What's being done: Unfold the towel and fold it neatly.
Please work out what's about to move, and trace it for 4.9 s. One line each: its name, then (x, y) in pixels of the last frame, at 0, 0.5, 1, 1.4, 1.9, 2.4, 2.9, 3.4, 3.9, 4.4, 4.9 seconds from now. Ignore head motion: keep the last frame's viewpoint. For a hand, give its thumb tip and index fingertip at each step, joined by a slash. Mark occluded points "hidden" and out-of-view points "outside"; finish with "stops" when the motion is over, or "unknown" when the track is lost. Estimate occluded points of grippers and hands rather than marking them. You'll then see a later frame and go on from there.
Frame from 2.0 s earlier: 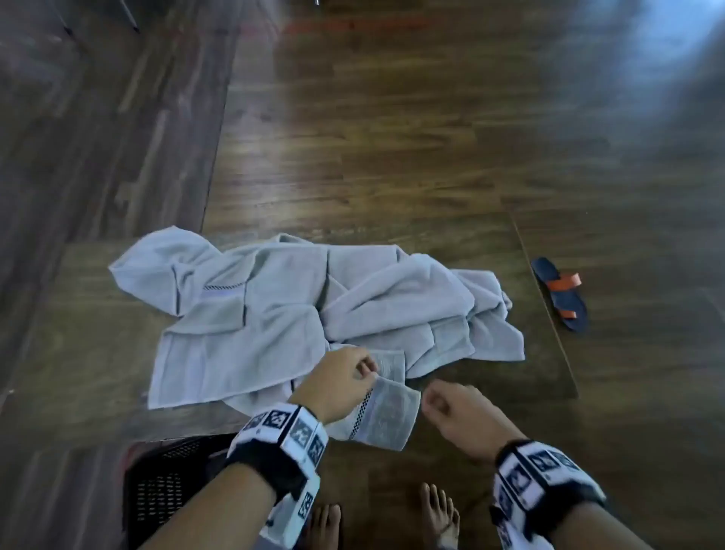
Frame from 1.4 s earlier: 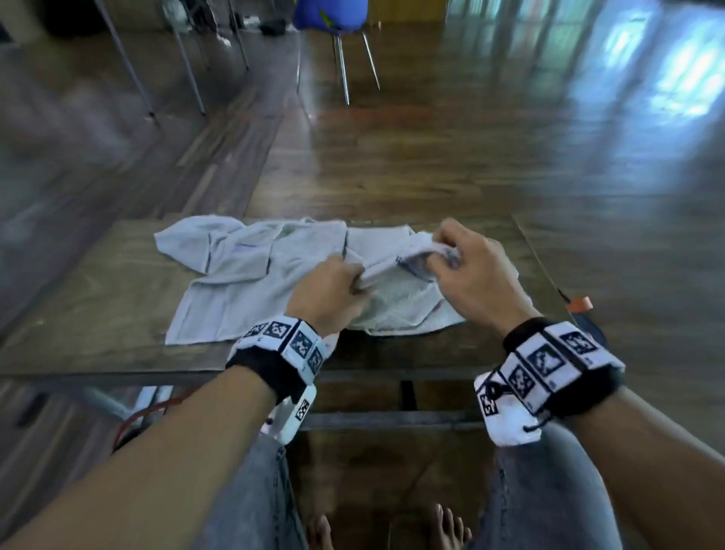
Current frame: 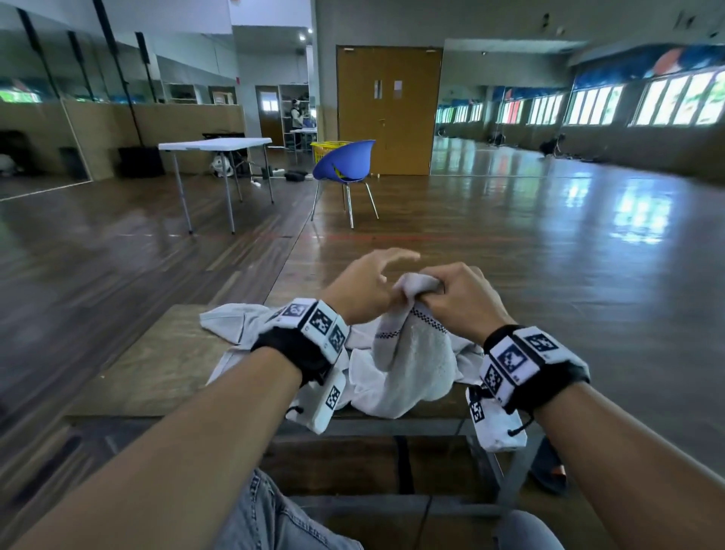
light grey towel with checkered stripe: (408, 352) (406, 352) (396, 390) (380, 414) (385, 413) (396, 260) (373, 272) (373, 283) (391, 311) (395, 388) (393, 371)
left hand: (410, 294)/(419, 262) (354, 261)/(351, 266) (335, 349)/(344, 349) (346, 407)/(337, 420) (367, 395)/(355, 401) (365, 239)/(365, 247) (325, 257)/(326, 261) (329, 273)/(327, 283) (330, 306)/(324, 315) (325, 379)/(317, 387) (331, 341)/(315, 350)
right hand: (416, 297)/(403, 286) (449, 317)/(453, 323) (460, 383)/(464, 397) (439, 426)/(434, 432) (397, 408)/(394, 413) (424, 243)/(424, 249) (417, 254)/(412, 253) (425, 260)/(423, 256) (454, 305)/(451, 311) (478, 378)/(477, 389) (457, 344)/(463, 356)

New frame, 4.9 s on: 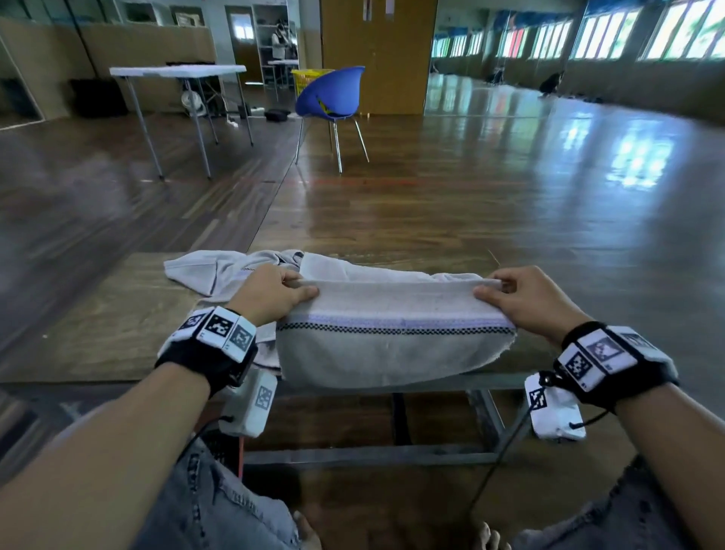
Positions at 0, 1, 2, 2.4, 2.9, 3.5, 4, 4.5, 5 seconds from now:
light grey towel with checkered stripe: (394, 323) (377, 331) (379, 323) (382, 330) (392, 331) (396, 334) stops
left hand: (317, 289)/(296, 300) (309, 327)/(301, 331) (318, 267)/(310, 274) (360, 267)/(358, 263) (411, 266)/(412, 267) (409, 269)/(412, 269) (420, 268)/(411, 262) (404, 284)/(388, 285) (419, 270)/(411, 262)
right hand: (473, 290)/(480, 304) (449, 331)/(458, 337) (424, 266)/(427, 270) (423, 280)/(424, 274) (409, 275)/(425, 263) (417, 272)/(422, 266) (417, 268)/(421, 263) (421, 258)/(423, 255) (416, 264)/(418, 260)

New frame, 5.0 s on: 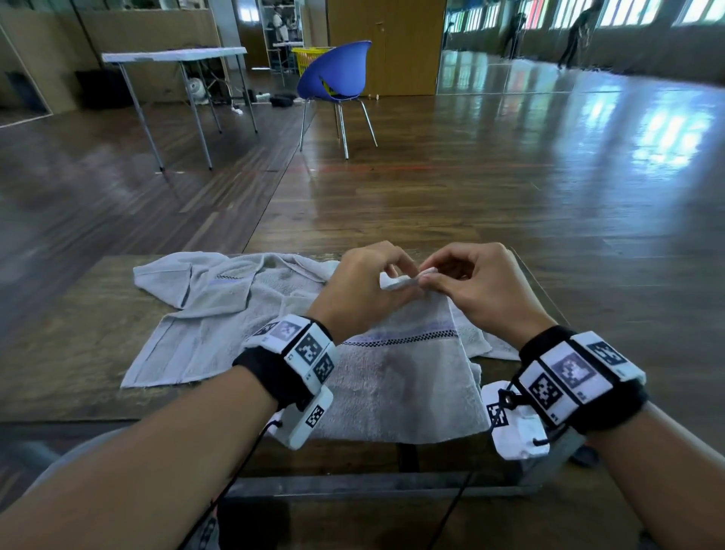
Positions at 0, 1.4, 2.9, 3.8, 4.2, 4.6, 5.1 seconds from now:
light grey towel with checkered stripe: (397, 369) (394, 357) (404, 367) (401, 317) (406, 316) (406, 342) (407, 343)
left hand: (424, 287)/(413, 276) (305, 278)/(311, 273) (314, 334)/(306, 337) (319, 272)/(315, 273) (308, 326)/(308, 319) (318, 333)/(287, 350) (315, 340)/(295, 340)
right hand: (419, 279)/(422, 274) (497, 286)/(496, 284) (502, 338)/(505, 344) (484, 277)/(486, 274) (503, 328)/(502, 321) (498, 366)/(515, 384) (508, 382)/(529, 391)

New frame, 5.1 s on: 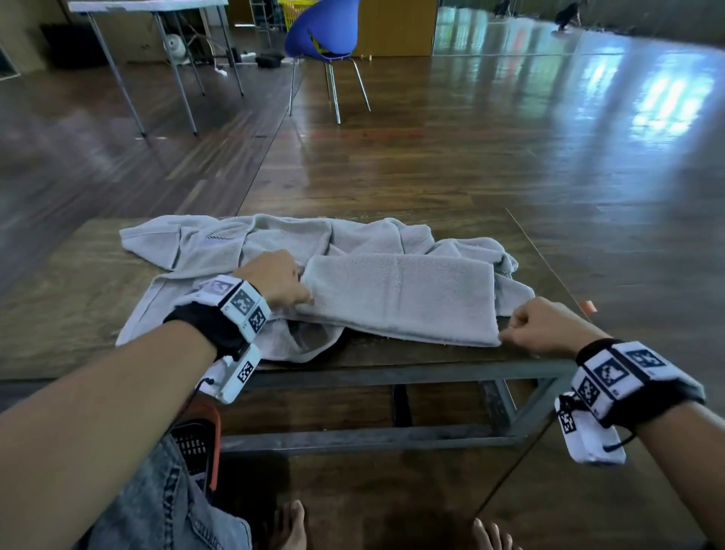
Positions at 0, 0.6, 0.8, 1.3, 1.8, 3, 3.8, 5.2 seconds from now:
light grey towel with checkered stripe: (402, 298) (398, 295) (397, 295) (398, 298) (395, 298) (395, 291) (454, 302) (450, 300)
left hand: (310, 297)/(290, 296) (394, 291)/(396, 259) (401, 307)/(396, 269) (390, 314)/(377, 272) (353, 304)/(337, 272) (346, 262)/(336, 261) (460, 302)/(460, 286) (432, 289)/(423, 276)
right hand: (500, 334)/(520, 342) (400, 309)/(401, 258) (394, 317)/(395, 268) (392, 324)/(409, 278) (429, 311)/(457, 275) (378, 287)/(384, 285) (477, 294)/(489, 281) (497, 309)/(504, 313)

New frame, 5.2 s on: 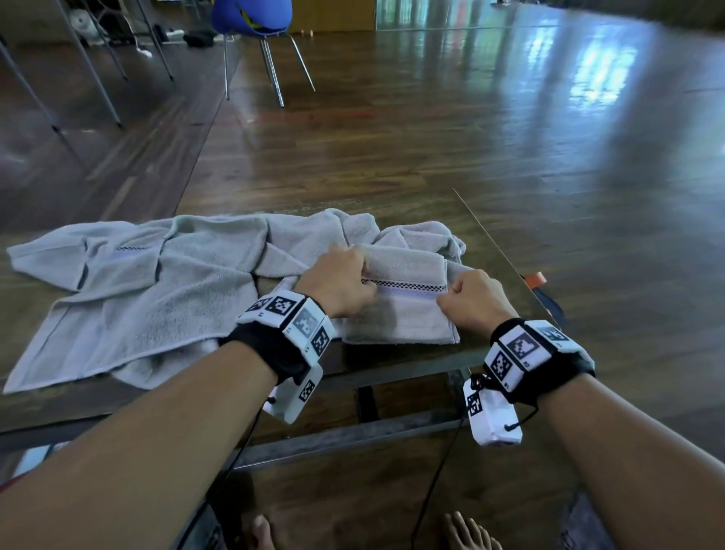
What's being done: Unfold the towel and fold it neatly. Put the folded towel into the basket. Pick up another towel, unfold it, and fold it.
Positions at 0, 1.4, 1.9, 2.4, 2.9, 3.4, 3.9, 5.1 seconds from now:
light grey towel with checkered stripe: (397, 295) (376, 303) (384, 290) (243, 250) outside outside outside hidden
left hand: (376, 286)/(367, 271) (356, 289)/(321, 268) (378, 269)/(368, 277) (200, 219)/(206, 208) outside outside outside (167, 191)/(156, 234)
right hand: (445, 299)/(451, 304) (376, 298)/(403, 261) (393, 282)/(421, 258) (287, 220)/(350, 197) outside outside outside (230, 158)/(237, 159)

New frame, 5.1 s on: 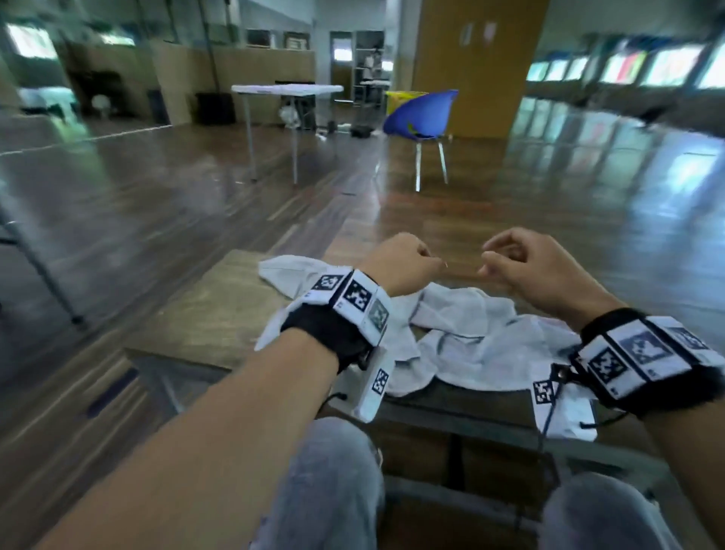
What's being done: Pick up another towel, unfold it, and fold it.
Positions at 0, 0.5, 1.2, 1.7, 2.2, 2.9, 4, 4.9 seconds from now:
light grey towel with checkered stripe: (493, 354) (493, 354) (601, 317) (574, 386) (576, 393) (557, 386) (508, 257) (529, 305)
left hand: (444, 264)/(425, 284) (487, 391)/(482, 377) (519, 315)/(527, 322) (512, 359)/(496, 356) (523, 383)/(523, 371) (514, 374)/(507, 370) (449, 263)/(447, 258) (443, 304)/(434, 303)
right hand: (481, 255)/(483, 256) (529, 376)/(532, 366) (678, 322)/(671, 305) (598, 380)/(610, 384) (579, 398)/(597, 396) (575, 394)/(579, 387) (575, 245)/(562, 243) (607, 341)/(602, 340)

